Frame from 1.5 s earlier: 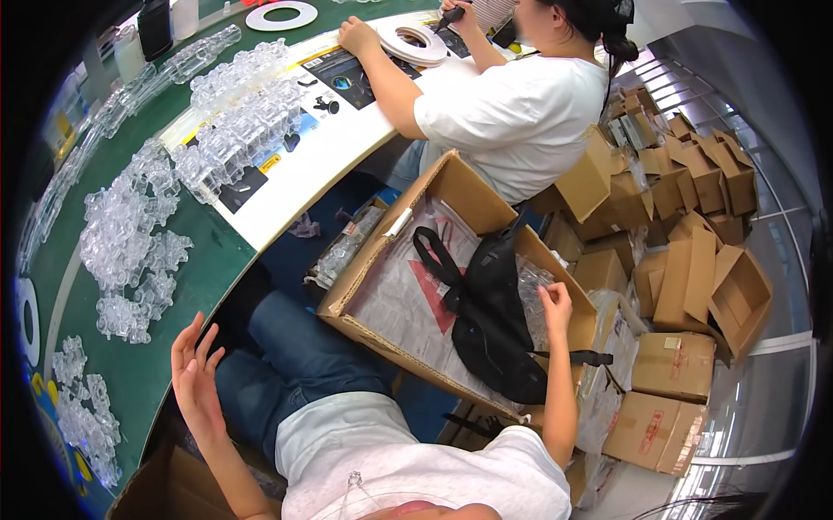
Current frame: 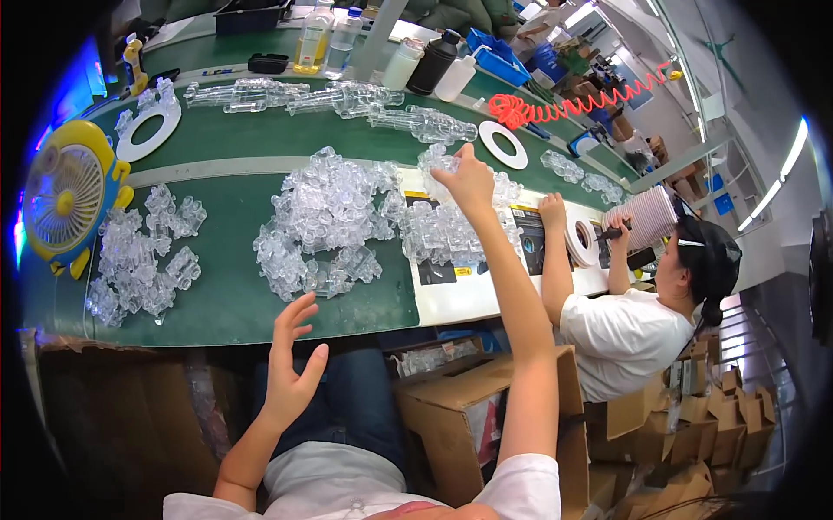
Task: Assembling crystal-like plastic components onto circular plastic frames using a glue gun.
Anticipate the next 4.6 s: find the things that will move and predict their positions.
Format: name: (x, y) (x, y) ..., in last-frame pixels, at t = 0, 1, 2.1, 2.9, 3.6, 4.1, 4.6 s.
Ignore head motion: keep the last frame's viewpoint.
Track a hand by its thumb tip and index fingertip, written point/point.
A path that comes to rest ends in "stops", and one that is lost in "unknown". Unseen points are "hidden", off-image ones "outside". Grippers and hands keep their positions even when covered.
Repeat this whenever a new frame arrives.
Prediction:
bunch of clear plastic crystal pieces: hidden (539, 500) (391, 363) (448, 164) (423, 186) (437, 180) hidden
left hand: (324, 349)/(309, 297) (344, 343)/(348, 308) (361, 359)/(365, 325) (399, 226)/(404, 187) (406, 223)/(397, 185) (400, 215)/(406, 195) (398, 214)/(412, 200)
right hand: (433, 170)/(461, 157) (547, 499)/(556, 498) (418, 392)/(419, 333) (451, 146)/(472, 155) (421, 169)/(444, 160) (533, 314)/(541, 304) (550, 510)/(558, 505)

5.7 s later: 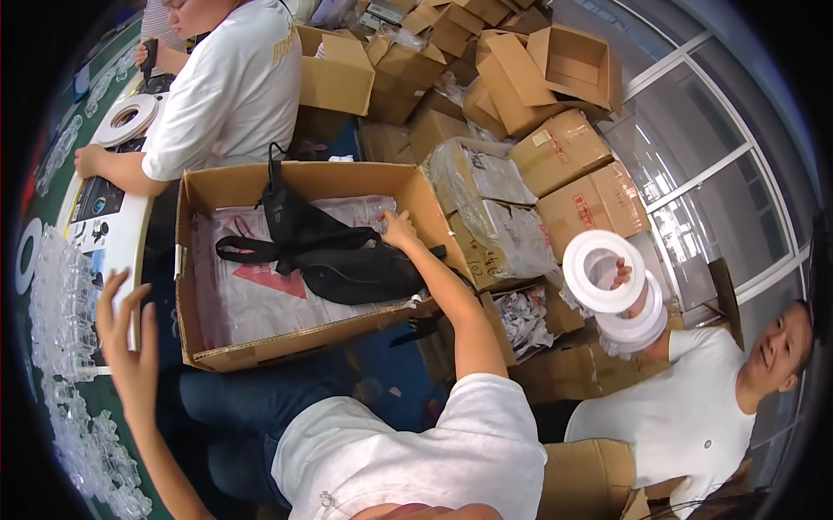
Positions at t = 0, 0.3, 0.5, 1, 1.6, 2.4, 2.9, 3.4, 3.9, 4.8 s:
white ring frame with crystal pieces: (604, 270) (604, 270) (604, 270) (604, 270) (604, 270) (604, 270) (243, 264) (217, 248) (181, 283) (119, 293)
left hand: (141, 308)/(140, 291) (220, 301)/(219, 287) (229, 303)/(225, 290) (232, 307)/(223, 291) (223, 298)/(203, 267) (189, 292)/(181, 266) (258, 309)/(235, 290) (208, 296)/(203, 278) (178, 297)/(171, 283) (114, 315)/(106, 297)
right hand: (382, 235)/(382, 214) (380, 235)/(377, 221) (383, 233)/(379, 221) (377, 225)/(372, 221) (381, 225)/(376, 220) (384, 239)/(380, 222) (336, 289)/(319, 289) (330, 279)/(301, 291) (332, 257)/(300, 289) (348, 257)/(315, 284)

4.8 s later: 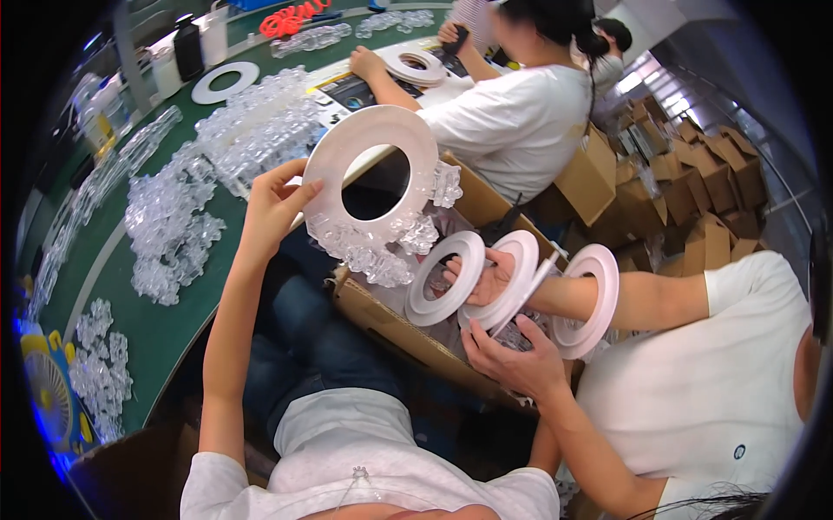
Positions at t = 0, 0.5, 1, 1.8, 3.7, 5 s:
white ring frame with crystal pieces: (374, 182) (354, 196) (363, 199) (360, 200) (324, 187) (272, 197)
left hand: (322, 184)/(326, 167) (288, 205)/(293, 191) (282, 212)/(289, 198) (282, 212)/(290, 199) (246, 225)/(251, 214) (212, 238)/(218, 223)
right hand: (519, 324)/(482, 321) (421, 210)/(426, 212) (458, 240)/(451, 229) (421, 295)/(424, 294) (448, 307)/(441, 291) (480, 370)/(483, 351)

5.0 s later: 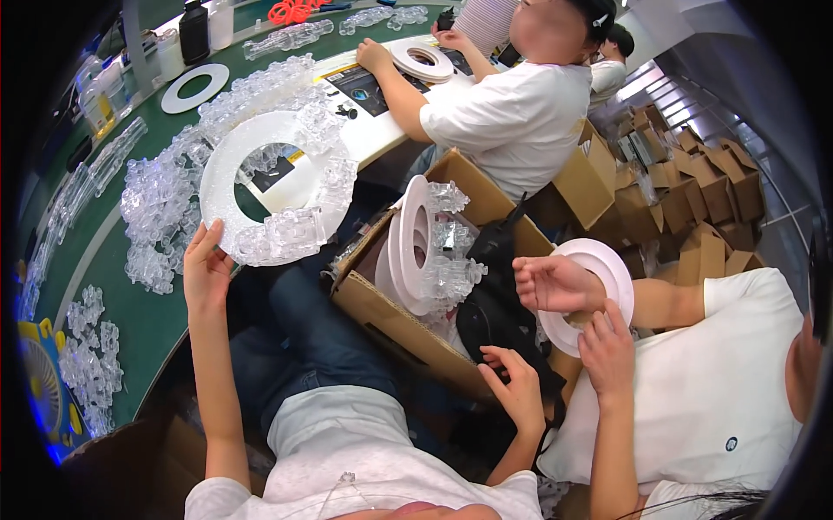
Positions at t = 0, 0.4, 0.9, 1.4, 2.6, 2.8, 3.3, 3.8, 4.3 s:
left hand: (213, 224)/(220, 210) (207, 223)/(213, 213) (196, 230)/(203, 217) (198, 232)/(206, 219) (198, 236)/(205, 223) (199, 237)/(207, 224) (198, 240)/(206, 227) (207, 238)/(214, 226) (227, 230)/(233, 215)
right hand: (485, 368)/(488, 349) (482, 366)/(485, 349) (468, 364)/(469, 349) (465, 364)/(467, 348) (443, 368)/(449, 340) (443, 365)/(448, 337) (476, 340)/(459, 320) (444, 367)/(448, 343) (444, 365)/(448, 341)

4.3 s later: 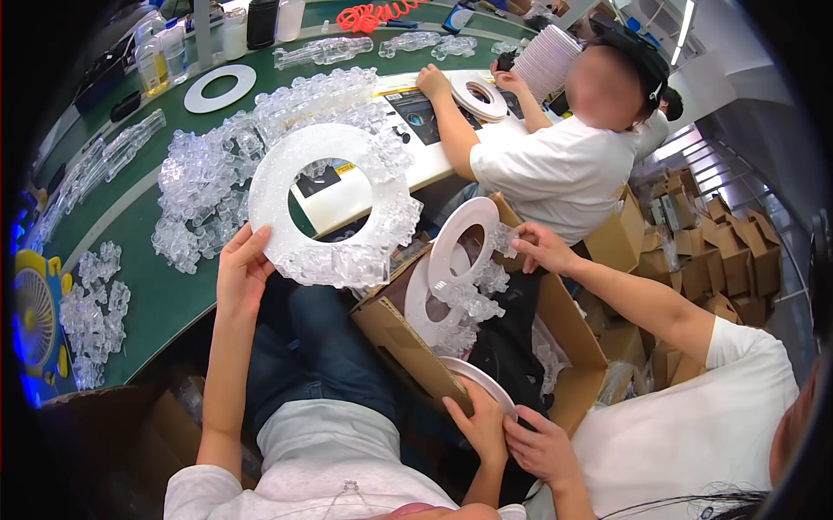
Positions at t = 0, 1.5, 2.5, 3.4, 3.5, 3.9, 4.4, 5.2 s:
white ring frame with crystal pieces: (328, 200) (464, 249) (454, 249) (464, 244) (556, 376) stops
white ring frame with crystal pieces: (476, 387) (476, 387) (476, 387) (476, 387) (476, 387) (476, 387) (429, 271) (227, 280)
left hand: (264, 228)/(271, 214) (408, 257)/(410, 245) (405, 258)/(404, 246) (393, 264)/(397, 248) (399, 271)/(403, 252) (396, 276)/(399, 256) (354, 242)/(374, 245) (152, 301)/(187, 281)
right hand: (448, 400)/(457, 379) (421, 377)/(421, 358) (392, 380)/(389, 360) (383, 383)/(377, 365) (384, 383)/(378, 364) (384, 385)/(379, 367) (375, 386)/(369, 368) (391, 361)/(387, 344)

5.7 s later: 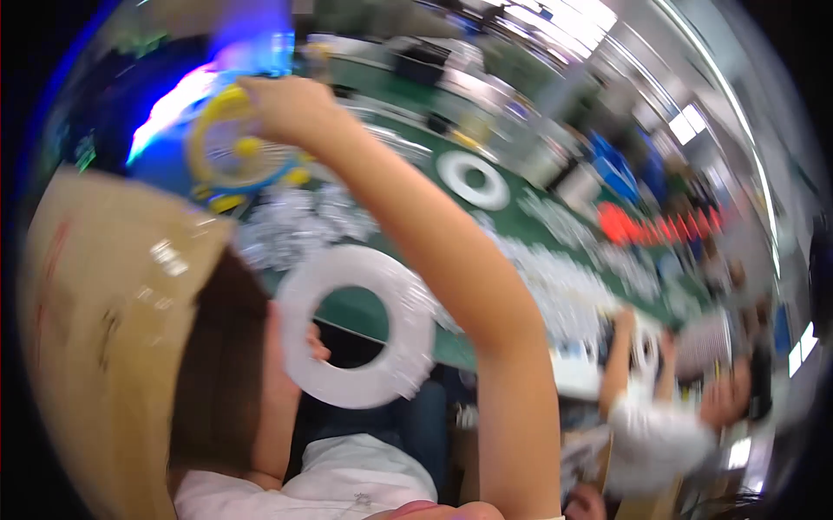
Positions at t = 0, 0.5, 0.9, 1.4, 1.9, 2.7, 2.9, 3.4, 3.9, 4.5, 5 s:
white ring frame with crystal pieces: (354, 326) (348, 313) (352, 285) (340, 287) (330, 288) (337, 278) (334, 285) (329, 287) (327, 285) (326, 282) (323, 279)
clear plastic crystal piece: hidden hidden (545, 264) (546, 250) (453, 160) (444, 190) (465, 167) (479, 161) (475, 165) (468, 148) (468, 148)
small clear plastic crystal piece: hidden hidden hidden hidden hidden hidden hidden (459, 255) (459, 255) (457, 251) (441, 219)
left hand: (265, 302)/(308, 303) (268, 314)/(303, 311) (252, 292)/(281, 286) unknown
right hand: (255, 132)/(242, 87) (325, 138)/(330, 103) (537, 255)/(555, 256) (547, 251)/(563, 251) (472, 154)/(457, 143) (438, 198)/(450, 167) (463, 178)/(474, 150) (479, 173)/(487, 144) (475, 174)/(481, 143) (457, 247)/(446, 231) (444, 215)/(437, 195)

